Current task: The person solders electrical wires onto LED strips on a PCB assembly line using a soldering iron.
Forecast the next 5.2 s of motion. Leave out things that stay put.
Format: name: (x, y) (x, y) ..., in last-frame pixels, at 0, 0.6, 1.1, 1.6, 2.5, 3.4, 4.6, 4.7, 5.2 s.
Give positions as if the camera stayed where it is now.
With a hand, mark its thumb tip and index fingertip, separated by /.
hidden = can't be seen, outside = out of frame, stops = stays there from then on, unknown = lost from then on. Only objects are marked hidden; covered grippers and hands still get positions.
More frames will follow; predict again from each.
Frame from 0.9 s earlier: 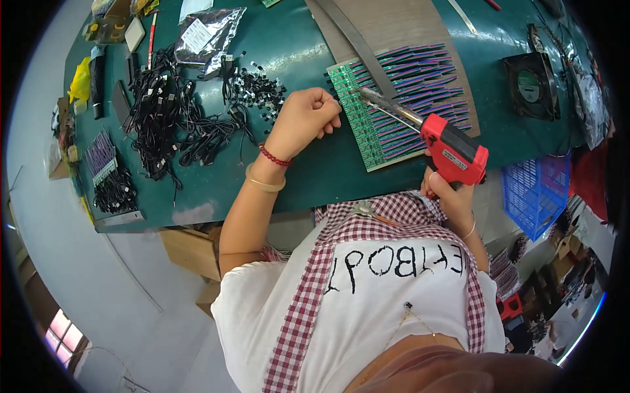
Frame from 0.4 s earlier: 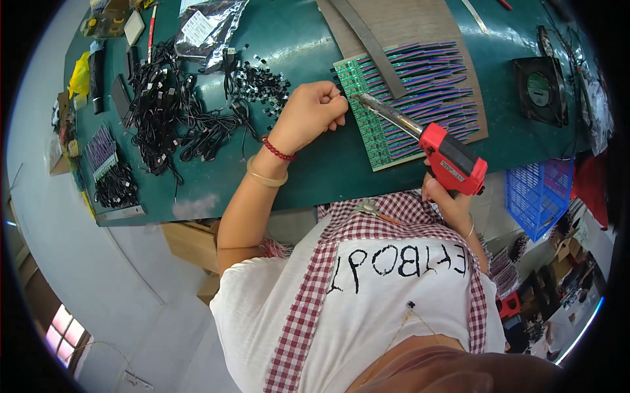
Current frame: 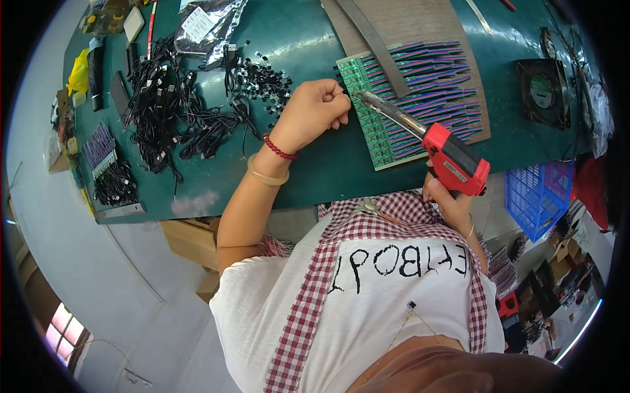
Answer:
red soldering gun: (447, 154) (445, 162) (447, 159) (450, 159) (458, 164) (483, 157) (438, 144) (456, 145) (456, 160)
left hand: (347, 102)/(342, 111) (348, 101)/(342, 110) (350, 99)/(344, 108) (349, 99)/(343, 108) (350, 101)/(344, 109) (296, 85)/(288, 83) (385, 180)/(388, 175) (360, 150)/(362, 151) (352, 109)/(348, 114)
right hand: (428, 183)/(427, 164) (426, 189)/(426, 185) (428, 185)/(432, 166) (432, 186)/(433, 160) (433, 190)/(436, 165) (456, 181)/(457, 156) (409, 179)/(408, 176) (416, 179)/(419, 163) (437, 192)/(437, 161)

